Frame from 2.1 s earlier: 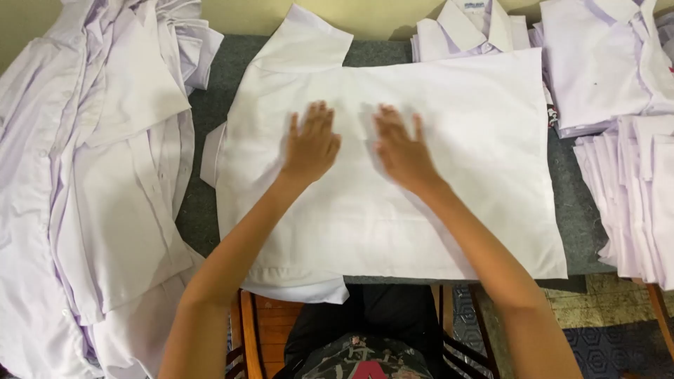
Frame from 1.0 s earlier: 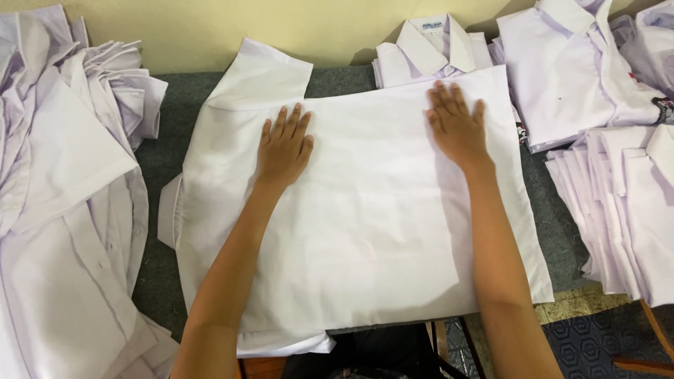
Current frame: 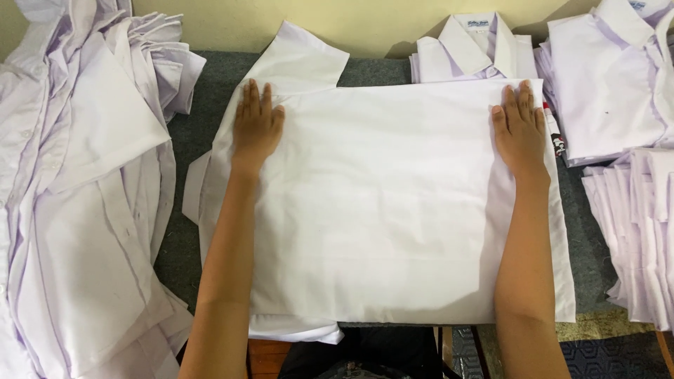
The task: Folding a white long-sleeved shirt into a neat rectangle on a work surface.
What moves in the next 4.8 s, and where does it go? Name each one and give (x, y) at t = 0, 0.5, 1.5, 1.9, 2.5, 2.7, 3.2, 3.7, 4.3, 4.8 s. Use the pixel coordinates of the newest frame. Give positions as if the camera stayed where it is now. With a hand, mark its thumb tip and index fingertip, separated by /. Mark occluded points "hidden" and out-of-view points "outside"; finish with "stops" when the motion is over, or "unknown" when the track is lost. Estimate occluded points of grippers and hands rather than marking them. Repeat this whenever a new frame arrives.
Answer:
left hand: (279, 107)/(266, 87) (233, 90)/(228, 74) (367, 149)/(367, 120) (366, 148)/(366, 120) (366, 148)/(366, 119) (367, 148)/(367, 120) (359, 141)/(359, 114) (298, 115)/(293, 88) (306, 118)/(288, 91) (266, 101)/(245, 77)
right hand: (495, 106)/(508, 88) (502, 106)/(521, 88) (400, 129)/(402, 106) (385, 148)/(382, 123) (484, 109)/(485, 89) (494, 108)/(505, 89) (420, 123)/(421, 92) (340, 191)/(330, 164) stops

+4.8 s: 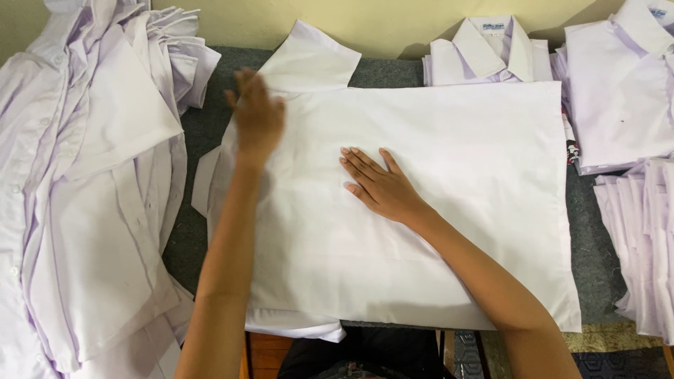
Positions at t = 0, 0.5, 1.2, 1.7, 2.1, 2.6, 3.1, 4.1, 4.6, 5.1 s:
left hand: (278, 99)/(258, 74) (347, 128)/(346, 104) (346, 129)/(346, 104) (343, 133)/(342, 107) (375, 247)/(379, 211) (337, 289)/(345, 251) (305, 257)/(296, 221) (372, 363)/(383, 308) (190, 295)/(238, 261) (199, 292)/(228, 267)
right hand: (349, 188)/(341, 160) (358, 140)/(354, 117) (458, 119)/(462, 96) (541, 126)/(553, 104) (391, 266)/(381, 232) (432, 280)/(422, 248) (523, 268)/(534, 241) (561, 279)/(559, 246) (513, 351)/(520, 281) (578, 332)/(558, 301)

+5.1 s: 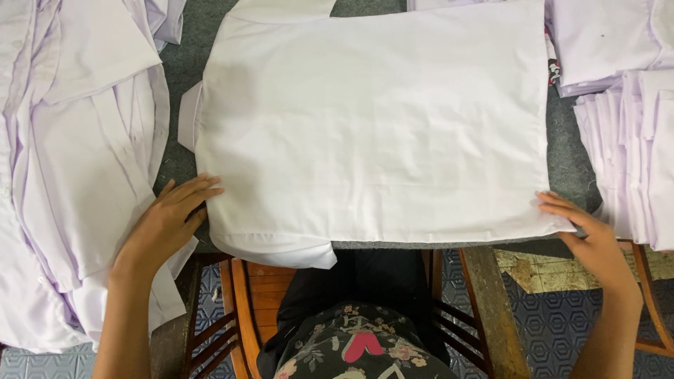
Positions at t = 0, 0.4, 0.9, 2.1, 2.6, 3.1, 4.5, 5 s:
white collared shirt with pocket badge: (372, 126) (371, 126) (369, 122) (372, 103) (371, 104) (373, 104) stops
left hand: (195, 216)/(222, 192) (202, 210)/(217, 188) (185, 191)/(211, 179) (206, 159)/(209, 148) (202, 168)/(217, 155) (218, 164)/(209, 151) (210, 147)/(204, 147) (207, 143)/(199, 149)
right hand: (556, 234)/(538, 206) (557, 219)/(546, 204) (559, 174)/(557, 180) (543, 143)/(547, 146) (543, 150)/(553, 147) (467, 165)/(466, 160) (271, 148)/(248, 141) (247, 146)/(228, 123)

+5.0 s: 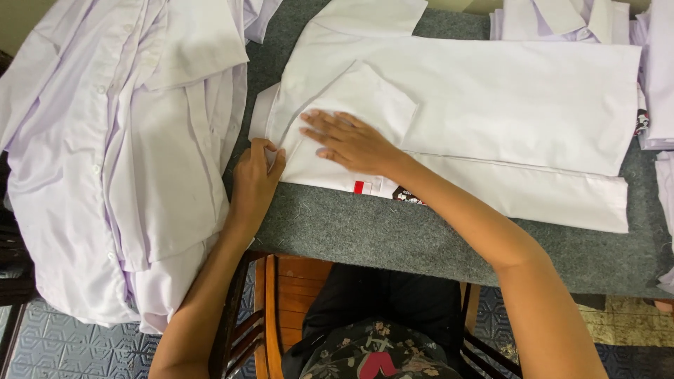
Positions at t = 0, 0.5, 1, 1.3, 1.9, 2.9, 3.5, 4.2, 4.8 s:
left hand: (281, 148)/(272, 152) (281, 151)/(275, 153) (310, 169)/(313, 140) (307, 171)/(308, 138) (306, 171)/(307, 136) (302, 165)/(302, 157) (288, 168)/(306, 162) (306, 122)/(305, 124) (343, 124)/(344, 99)
right hand: (317, 156)/(300, 130) (358, 93)/(348, 70) (323, 165)/(310, 144) (336, 150)/(319, 126) (376, 91)/(393, 79) (355, 176)/(342, 159) (346, 194)/(337, 166) stops

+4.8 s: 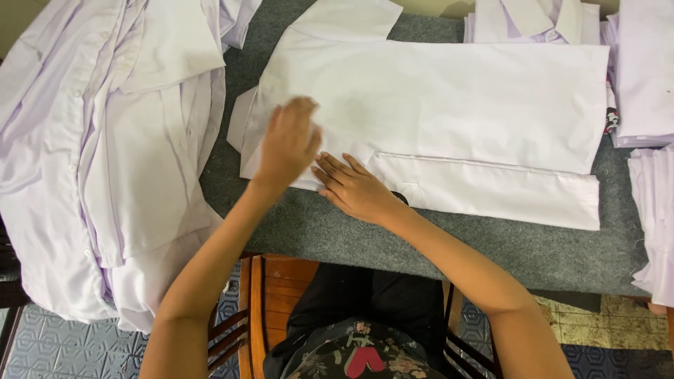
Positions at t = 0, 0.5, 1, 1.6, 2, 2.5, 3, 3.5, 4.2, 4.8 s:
left hand: (316, 126)/(314, 102) (329, 156)/(326, 118) (332, 157)/(326, 119) (332, 157)/(327, 119) (332, 156)/(328, 120) (271, 148)/(272, 124) (255, 163)/(253, 168) (255, 169)/(251, 171) (258, 167)/(248, 173) (419, 187)/(426, 157)
right hand: (321, 194)/(312, 171) (330, 171)/(330, 141) (363, 179)/(360, 152) (448, 184)/(441, 157) (502, 168)/(499, 141) (582, 176)/(590, 178) (594, 184)/(601, 201) (581, 162)/(593, 169) (580, 177)/(600, 181) (429, 199)/(433, 167)

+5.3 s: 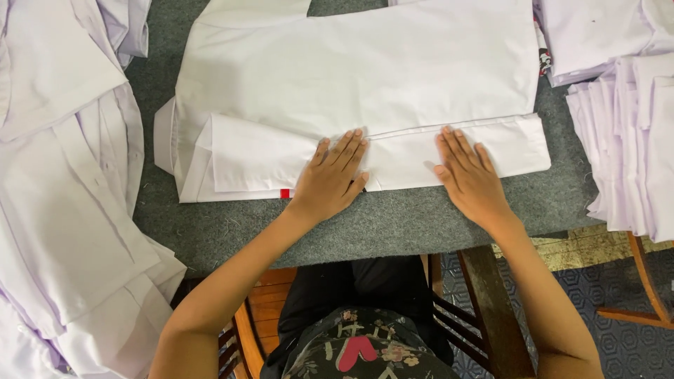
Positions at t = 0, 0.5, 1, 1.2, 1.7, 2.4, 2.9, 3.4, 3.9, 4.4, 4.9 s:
white collared shirt with pocket badge: (356, 101) (356, 101) (356, 101) (356, 101) (356, 101) (357, 103) (356, 104) (358, 130) (359, 144) stops
left hand: (366, 177)/(365, 143) (367, 177)/(365, 140) (367, 181)/(364, 142) (348, 178)/(347, 141) (217, 175)/(200, 143) (201, 197)/(172, 185) (186, 189)/(177, 194) (179, 220)/(171, 229) (186, 247)/(171, 260) (175, 235)/(179, 216) (311, 213)/(311, 177)
right hand: (434, 167)/(437, 139) (489, 155)/(497, 125) (455, 179)/(446, 132) (394, 183)/(388, 150) (401, 179)/(393, 149) (528, 145)/(552, 131) (539, 138)/(568, 167) (545, 171)/(548, 181) (537, 184)/(546, 203) (524, 184)/(529, 168) (362, 238)/(349, 203)

